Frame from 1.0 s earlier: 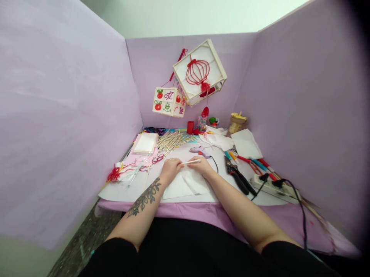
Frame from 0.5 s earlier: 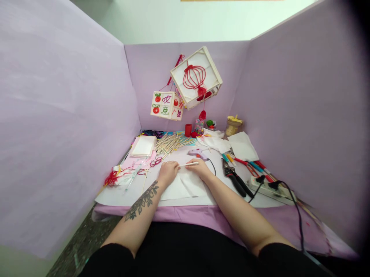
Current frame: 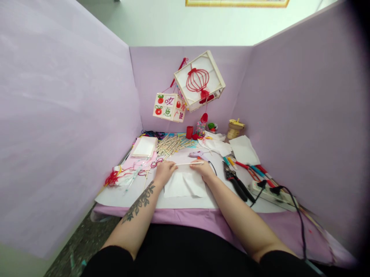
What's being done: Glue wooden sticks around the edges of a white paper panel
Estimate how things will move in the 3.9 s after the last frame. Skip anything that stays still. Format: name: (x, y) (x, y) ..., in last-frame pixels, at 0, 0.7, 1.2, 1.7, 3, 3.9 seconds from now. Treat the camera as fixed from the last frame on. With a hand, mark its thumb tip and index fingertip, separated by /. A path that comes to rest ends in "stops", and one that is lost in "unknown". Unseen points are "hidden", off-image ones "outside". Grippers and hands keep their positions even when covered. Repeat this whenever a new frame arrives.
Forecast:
left hand: (177, 167)/(176, 169) (174, 166)/(172, 166) (170, 161)/(169, 163) (168, 160)/(166, 162) (167, 158)/(167, 159) (165, 158)/(165, 160)

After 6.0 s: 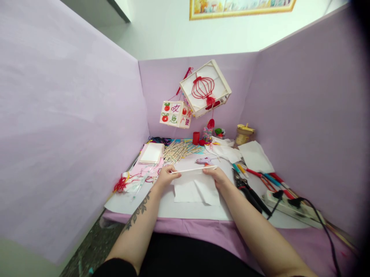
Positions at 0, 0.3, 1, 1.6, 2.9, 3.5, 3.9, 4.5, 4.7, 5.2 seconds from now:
white paper panel with glued stick edge: (195, 187) (196, 188) (196, 187) (194, 189) (193, 189) (191, 187) (187, 190) (189, 190) (189, 189) (192, 186)
left hand: (181, 175)/(175, 176) (181, 174)/(174, 176) (181, 172)/(179, 169) (181, 176)/(177, 177) (181, 176)/(178, 176) (182, 174)/(179, 176) (180, 175)/(176, 176) (179, 175)/(175, 177) (179, 176)/(175, 177) (178, 175)/(178, 166)

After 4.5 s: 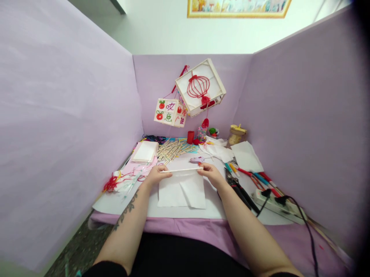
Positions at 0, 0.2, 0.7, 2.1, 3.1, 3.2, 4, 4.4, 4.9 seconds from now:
left hand: (172, 175)/(168, 176) (172, 176)/(168, 177) (171, 174)/(171, 165) (166, 164)/(166, 167) (170, 171)/(168, 162) (172, 175)/(170, 166) (178, 171)/(176, 164) (192, 179)/(185, 169) (184, 181)/(179, 169)
right hand: (197, 172)/(201, 172) (193, 174)/(196, 173) (197, 166)/(197, 166) (197, 166)/(201, 169) (190, 174)/(190, 176) (192, 170)/(192, 173) (195, 182)/(196, 184) (198, 185)/(199, 189) (200, 190)/(201, 194)

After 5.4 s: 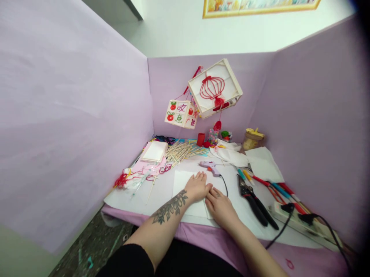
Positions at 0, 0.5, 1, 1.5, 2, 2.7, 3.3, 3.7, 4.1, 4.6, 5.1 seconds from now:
thin wooden stick: (151, 192) (151, 192) (151, 192) (151, 192) (151, 192) (155, 179) (152, 182) (158, 178) (152, 170) (188, 170) (189, 162)
left hand: (211, 183)/(206, 174) (195, 181)/(188, 170) (219, 181)/(213, 172) (195, 197)/(186, 181) (180, 201)/(181, 191) (151, 188)/(148, 192) (146, 194)/(144, 200) (156, 185)/(156, 191) (148, 179)/(147, 185) (179, 171)/(180, 173) (180, 165)/(182, 167)
right hand: (207, 200)/(203, 190) (208, 201)/(204, 190) (208, 201)/(204, 189) (208, 201)/(203, 190) (229, 205)/(224, 199) (224, 215)/(220, 208) (225, 214)/(220, 207) (225, 214)/(219, 207) (225, 214)/(220, 208) (206, 190)/(203, 183) (205, 191)/(202, 179)

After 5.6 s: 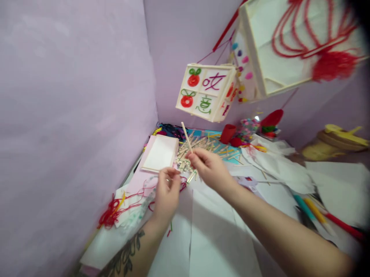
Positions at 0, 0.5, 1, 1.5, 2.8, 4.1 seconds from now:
thin wooden stick: (188, 142) (153, 171) (153, 171) (159, 171) (156, 172) (255, 219)
left hand: (174, 173)/(171, 171) (136, 168)/(139, 163) (142, 165)/(144, 166) (144, 165)/(144, 167) unknown
right hand: (188, 157)/(185, 163) (169, 170)/(163, 170) (165, 170)/(161, 171) (178, 168)/(174, 167) (171, 174)/(170, 176) (251, 216)/(254, 222)

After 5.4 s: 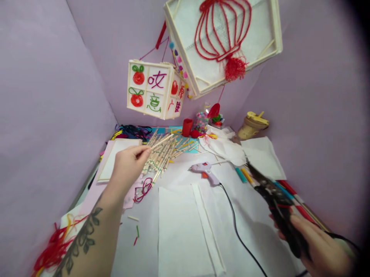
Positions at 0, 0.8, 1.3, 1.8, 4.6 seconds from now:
thin wooden stick: (157, 144) (169, 152) (162, 159) (162, 158) hidden
black-handled cutting pliers: (279, 206) (180, 184) (178, 183) (176, 182) hidden
left hand: (149, 149)/(151, 149) (160, 158)/(166, 161) (162, 162)/(160, 160) (161, 161)/(159, 159) (128, 175)/(128, 179)
right hand: (287, 217)/(279, 222) (185, 206)/(182, 193) (182, 203)/(179, 191) (179, 202)/(178, 193) unknown

